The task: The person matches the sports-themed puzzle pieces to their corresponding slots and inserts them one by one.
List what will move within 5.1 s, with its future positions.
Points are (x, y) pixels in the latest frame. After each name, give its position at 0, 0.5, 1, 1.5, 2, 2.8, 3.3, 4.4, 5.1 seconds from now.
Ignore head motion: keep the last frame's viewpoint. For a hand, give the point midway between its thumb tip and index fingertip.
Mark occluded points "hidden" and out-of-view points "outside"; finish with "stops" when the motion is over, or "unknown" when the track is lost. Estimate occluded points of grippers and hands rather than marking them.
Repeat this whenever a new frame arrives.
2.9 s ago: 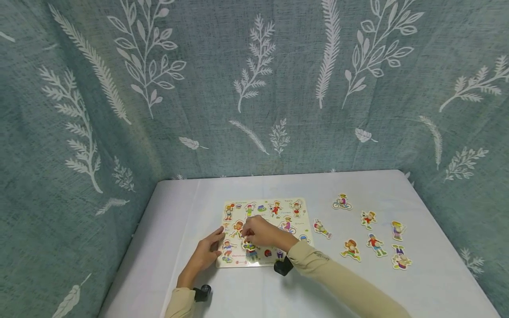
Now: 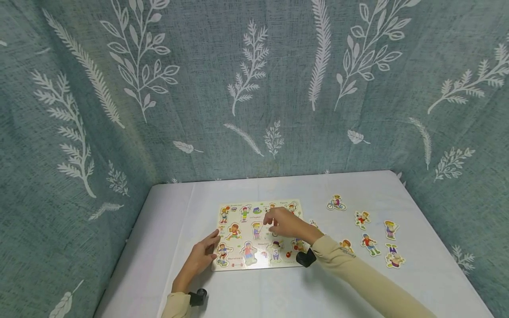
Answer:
running child puzzle piece: (347, 246) (347, 246) (347, 246) (347, 246) (346, 250) (342, 248) (332, 238) (296, 227) (271, 228)
right hand: (260, 227) (277, 229) (305, 231) (328, 241) (337, 248) (334, 244) (323, 234) (286, 224) (262, 224)

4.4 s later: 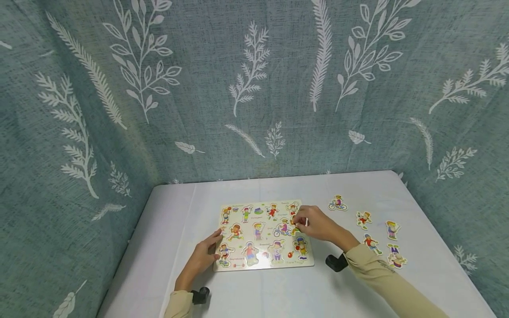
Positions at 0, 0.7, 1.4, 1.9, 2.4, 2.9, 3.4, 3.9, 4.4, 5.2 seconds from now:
running child puzzle piece: (297, 227) (272, 228) (248, 229) (236, 233) stops
right hand: (287, 224) (263, 224) (240, 226) (235, 229) (229, 231) (229, 231) (238, 228) (254, 219) (265, 216) (288, 218)

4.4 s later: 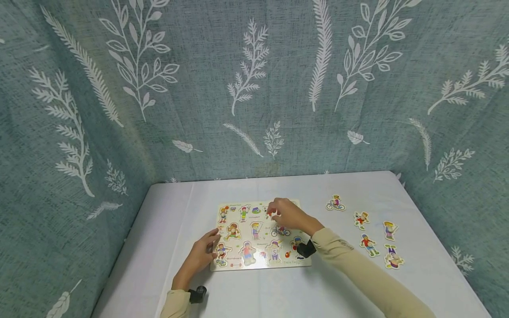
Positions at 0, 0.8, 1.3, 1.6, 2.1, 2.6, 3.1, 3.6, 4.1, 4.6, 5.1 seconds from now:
green-shirted child puzzle piece: (316, 230) (316, 230) (315, 230) (315, 229) (314, 229) (314, 229) (310, 226) (300, 221) (287, 216) (274, 214) (263, 212)
right hand: (263, 216) (286, 218) (297, 224) (304, 228) (310, 230) (308, 230) (302, 225) (291, 219) (278, 215) (265, 212) (254, 209)

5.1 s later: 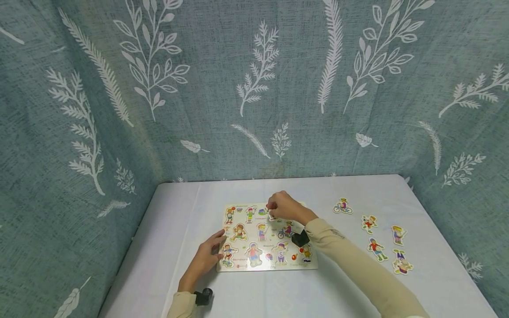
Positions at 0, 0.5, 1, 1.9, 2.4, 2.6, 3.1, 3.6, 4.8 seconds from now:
green-shirted child puzzle piece: (270, 213) (261, 214) (252, 216) stops
right hand: (261, 210) (253, 212) (243, 214) (245, 213) (245, 211) (249, 209) (254, 206) (266, 203) (301, 197)

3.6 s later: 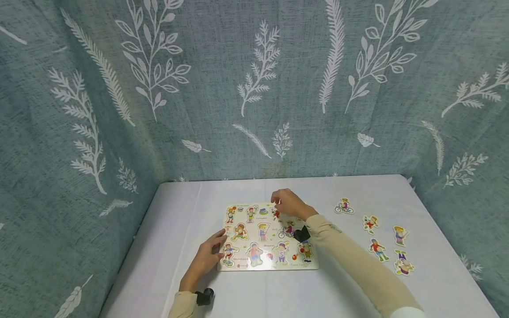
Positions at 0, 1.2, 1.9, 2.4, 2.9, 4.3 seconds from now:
cyclist puzzle piece: (344, 207) (344, 207) (344, 207) (344, 207) (342, 207) (329, 207)
right hand: (267, 203) (302, 198) (321, 200) (332, 204) (334, 207) (321, 206)

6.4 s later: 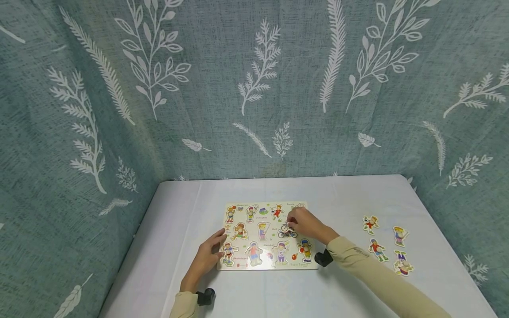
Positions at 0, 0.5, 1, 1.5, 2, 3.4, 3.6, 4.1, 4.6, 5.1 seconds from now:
right hand: (280, 224) (277, 227) (277, 230) (278, 228) (287, 222) (312, 216) (317, 215) (329, 215) (342, 215) (357, 220)

